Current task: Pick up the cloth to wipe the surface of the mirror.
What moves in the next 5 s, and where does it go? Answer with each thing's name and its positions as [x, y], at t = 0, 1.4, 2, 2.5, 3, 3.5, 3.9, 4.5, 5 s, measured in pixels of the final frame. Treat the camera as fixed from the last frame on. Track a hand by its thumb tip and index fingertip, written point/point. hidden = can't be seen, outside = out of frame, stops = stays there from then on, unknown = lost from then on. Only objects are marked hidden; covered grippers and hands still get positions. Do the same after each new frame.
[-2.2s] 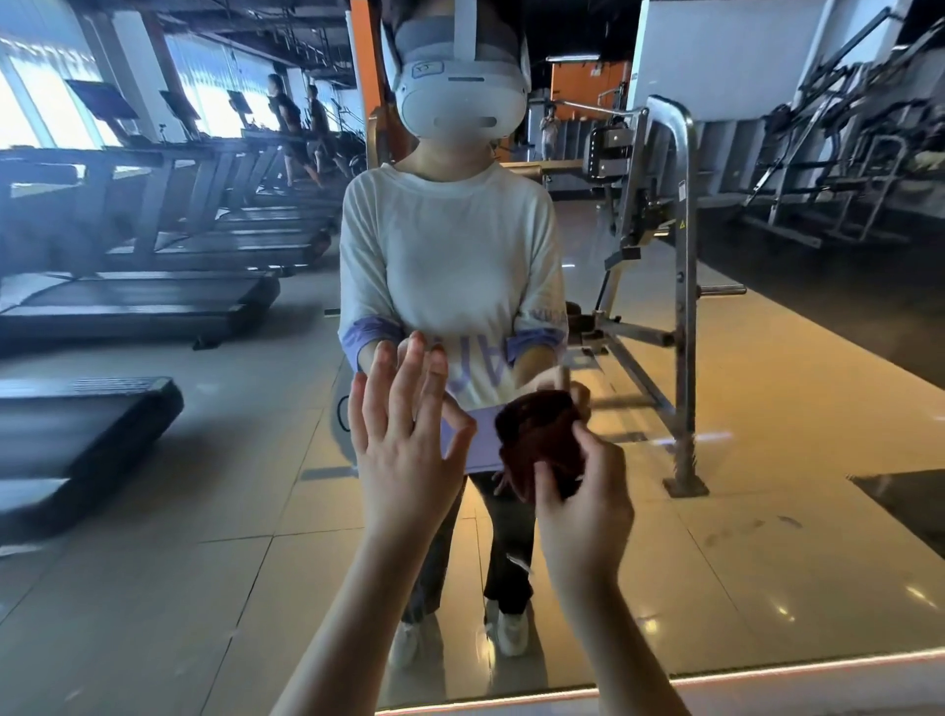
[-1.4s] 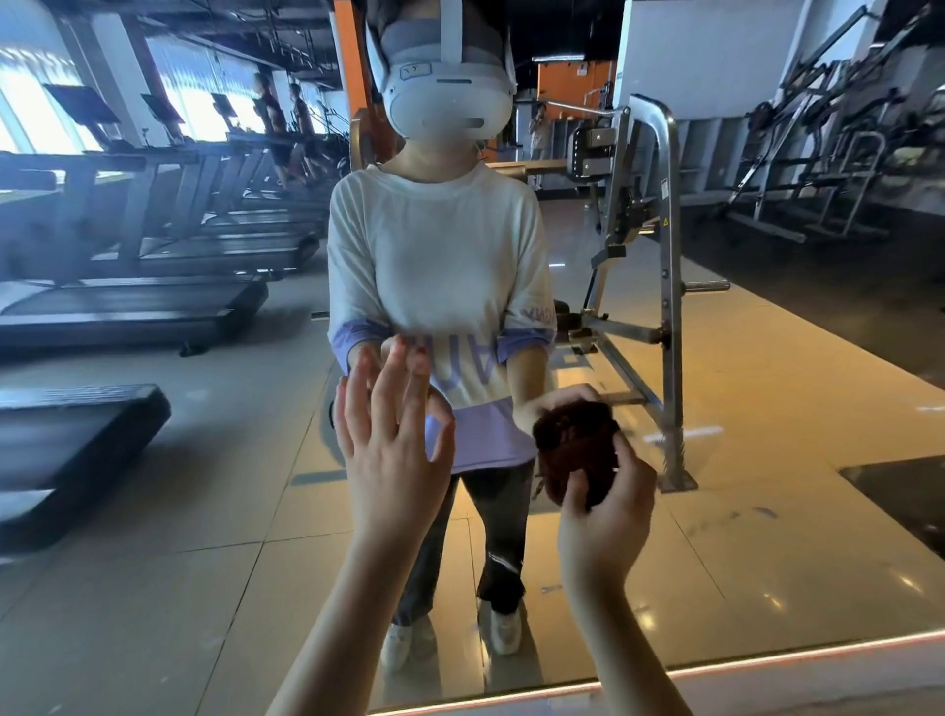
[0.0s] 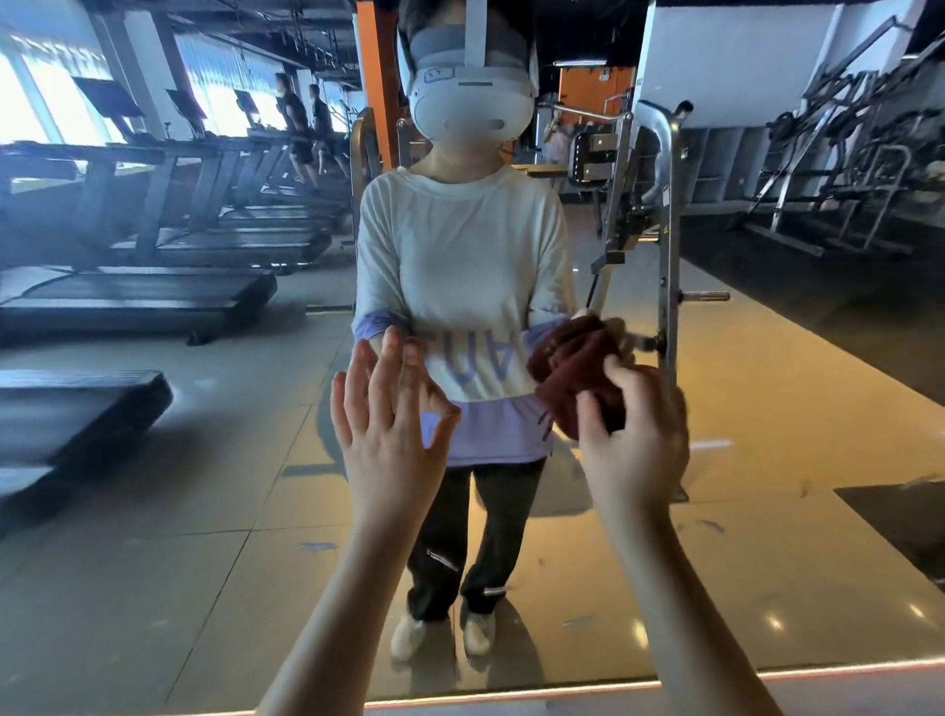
dark red cloth: [580, 382] [596, 466] [599, 446] [641, 412] [715, 337] [680, 311] [683, 340] [668, 409] [694, 438]
left hand: [450, 403]/[401, 340] [474, 413]/[461, 362] [498, 418]/[460, 359] [508, 417]/[460, 359] [554, 385]/[527, 325] [549, 387]/[528, 325] [541, 383]/[527, 326] [556, 388]/[525, 326] [560, 388]/[527, 331]
right hand: [593, 391]/[610, 368] [599, 473]/[627, 466] [594, 462]/[625, 434] [643, 418]/[675, 396] [724, 343]/[763, 324] [693, 312]/[720, 284] [686, 354]/[716, 324] [679, 415]/[701, 409] [694, 447]/[722, 437]

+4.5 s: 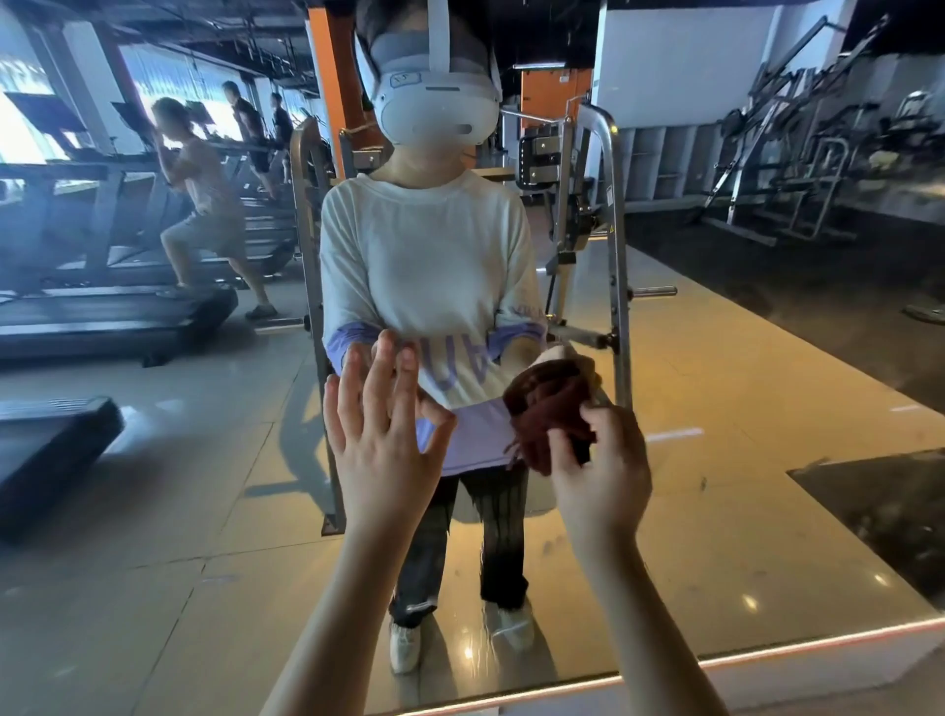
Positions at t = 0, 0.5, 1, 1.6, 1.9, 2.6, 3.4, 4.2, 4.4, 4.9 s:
dark red cloth: [552, 418] [584, 444] [628, 445] [653, 365] [648, 343] [730, 365] [721, 427] [728, 449] [698, 448] [820, 355]
left hand: [441, 404]/[395, 346] [442, 404]/[398, 350] [522, 417]/[514, 359] [530, 416]/[516, 365] [536, 413]/[519, 365] [591, 401]/[583, 352] [598, 400]/[587, 342] [596, 397]/[582, 347] [611, 400]/[616, 347] [647, 397]/[652, 341]
right hand: [562, 423]/[582, 416] [584, 452]/[608, 441] [623, 459]/[650, 441] [665, 369]/[678, 348] [652, 345]/[675, 320] [733, 376]/[756, 352] [712, 443]/[750, 414] [727, 461]/[764, 442] [697, 460]/[727, 433] [837, 359]/[857, 333]

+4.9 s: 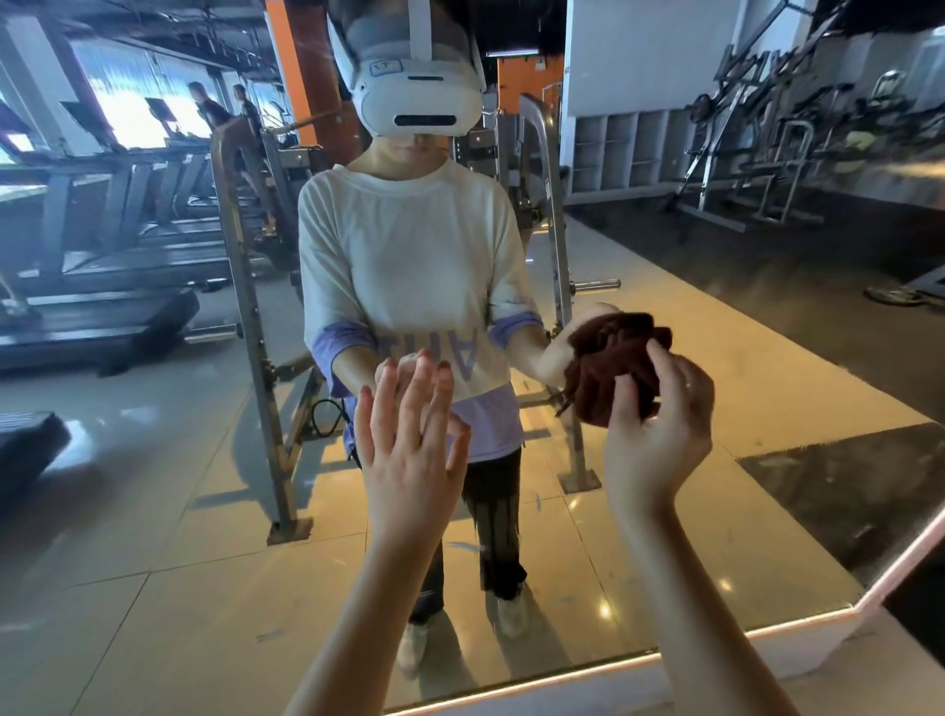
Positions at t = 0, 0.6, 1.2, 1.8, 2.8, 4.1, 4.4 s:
dark red cloth: [614, 371] [589, 360] [682, 339] [564, 450] [705, 394] [712, 308] [759, 315]
left hand: [452, 419]/[435, 363] [474, 408]/[445, 356] [495, 404]/[460, 347] [494, 401]/[460, 349] [552, 394]/[537, 339] [554, 394]/[538, 341] [578, 391]/[549, 336]
right hand: [629, 375]/[648, 347] [586, 352]/[613, 324] [682, 335]/[714, 310] [550, 459]/[583, 426] [703, 399]/[747, 370] [712, 313]/[736, 277] [767, 315]/[797, 283]

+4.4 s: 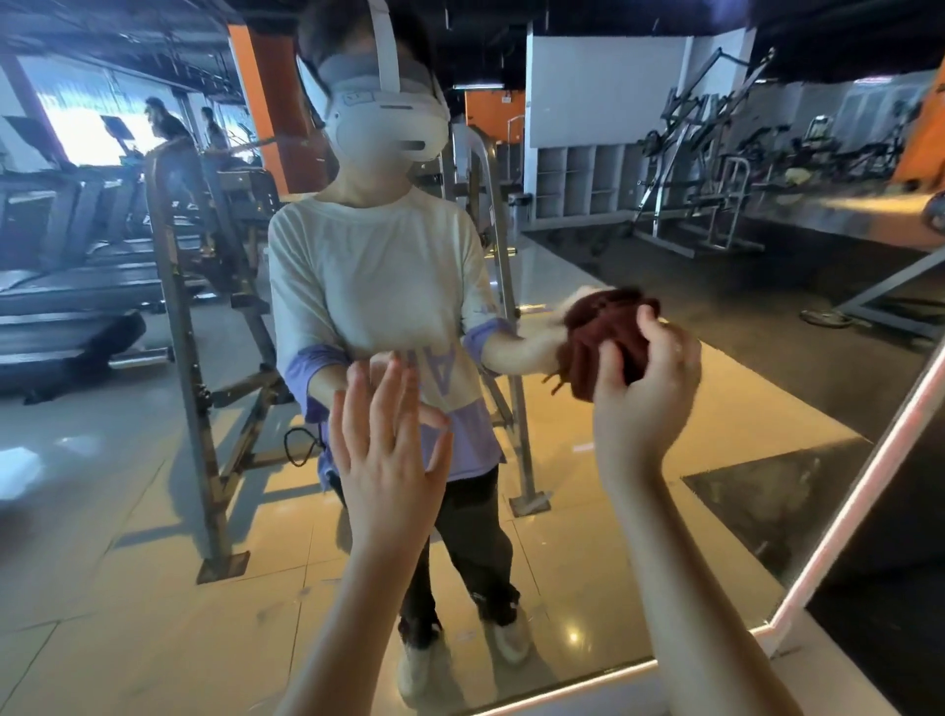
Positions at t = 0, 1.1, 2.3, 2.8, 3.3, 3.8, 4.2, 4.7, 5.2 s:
dark red cloth: [607, 344] [551, 465] [646, 409] [706, 321] [716, 290] [748, 301] [728, 359] [655, 437] [644, 452]
left hand: [439, 420]/[401, 365] [475, 419]/[452, 369] [535, 407]/[526, 363] [539, 408]/[530, 361] [540, 403]/[529, 360] [582, 382]/[577, 331] [582, 383]/[579, 332] [581, 390]/[580, 345] [578, 393]/[579, 348]
right hand: [612, 344]/[639, 313] [545, 475]/[570, 442] [643, 417]/[664, 387] [713, 317]/[732, 290] [717, 284]/[742, 258] [752, 295]/[781, 272] [732, 352]/[752, 340] [650, 438]/[671, 422] [641, 458]/[660, 431]

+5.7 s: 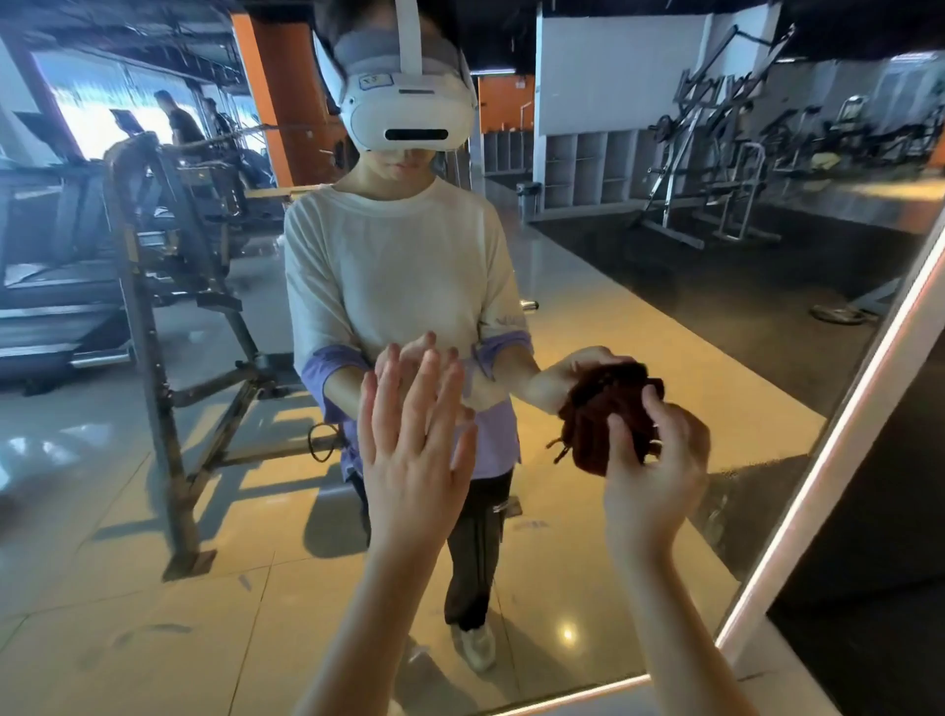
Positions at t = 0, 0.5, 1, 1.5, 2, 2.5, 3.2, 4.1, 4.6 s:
dark red cloth: [610, 419] [650, 335] [647, 326] [594, 407] [594, 454] [698, 409] [793, 281] [745, 379] [690, 432]
left hand: [466, 412]/[445, 357] [487, 404]/[464, 353] [492, 403]/[469, 349] [486, 403]/[463, 352] [503, 408]/[472, 358] [526, 409]/[494, 354] [580, 399]/[564, 336] [584, 397]/[553, 343] [555, 420]/[557, 370]
right hand: [613, 417]/[642, 390] [661, 329]/[687, 300] [659, 321]/[677, 292] [594, 411]/[609, 379] [603, 461]/[609, 433] [697, 408]/[731, 382] [815, 275]/[838, 241] [749, 386]/[768, 352] [695, 438]/[711, 408]

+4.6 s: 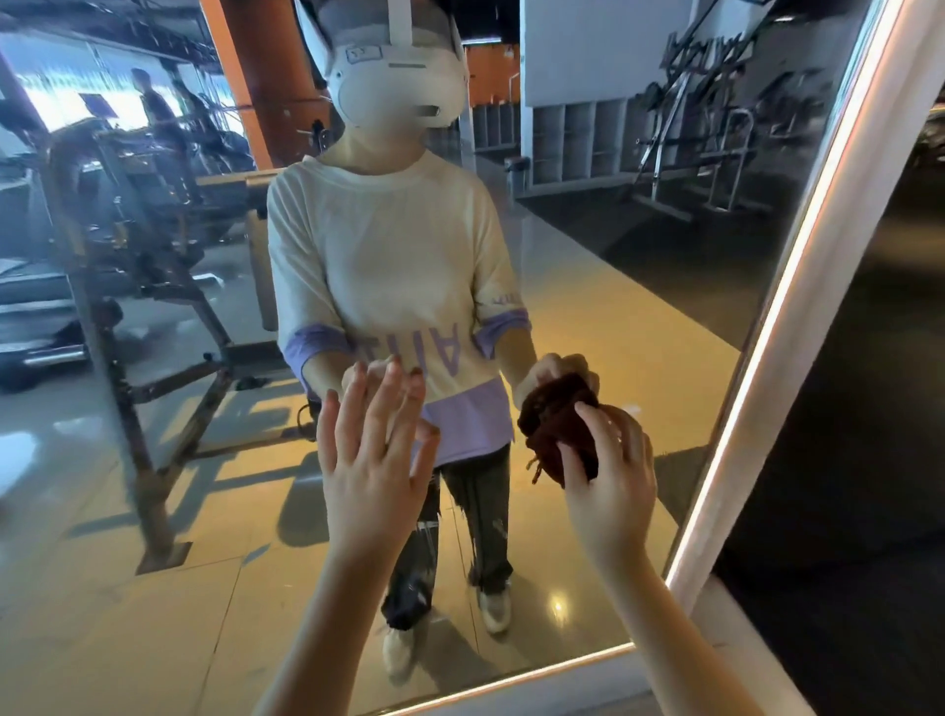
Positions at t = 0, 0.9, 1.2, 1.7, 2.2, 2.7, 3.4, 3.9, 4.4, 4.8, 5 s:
dark red cloth: [561, 431] [554, 475] [521, 483] [449, 504] [403, 515] [443, 495] [405, 520] [429, 516] [450, 517] [508, 507] [512, 524]
left hand: [420, 422]/[406, 373] [364, 480]/[370, 437] [346, 491]/[348, 448] [335, 487]/[344, 447] [329, 488]/[340, 450] [313, 493]/[318, 454] [293, 504]/[293, 468] [306, 522]/[304, 488] [321, 524]/[311, 489] [359, 534]/[366, 502] [360, 538]/[370, 505]
right hand: [566, 437]/[582, 405] [554, 489]/[584, 456] [524, 494]/[552, 469] [453, 511]/[471, 481] [411, 527]/[418, 497] [450, 500]/[462, 473] [416, 531]/[403, 513] [439, 524]/[443, 500] [458, 525]/[466, 498] [515, 514]/[532, 491] [516, 535]/[531, 510]

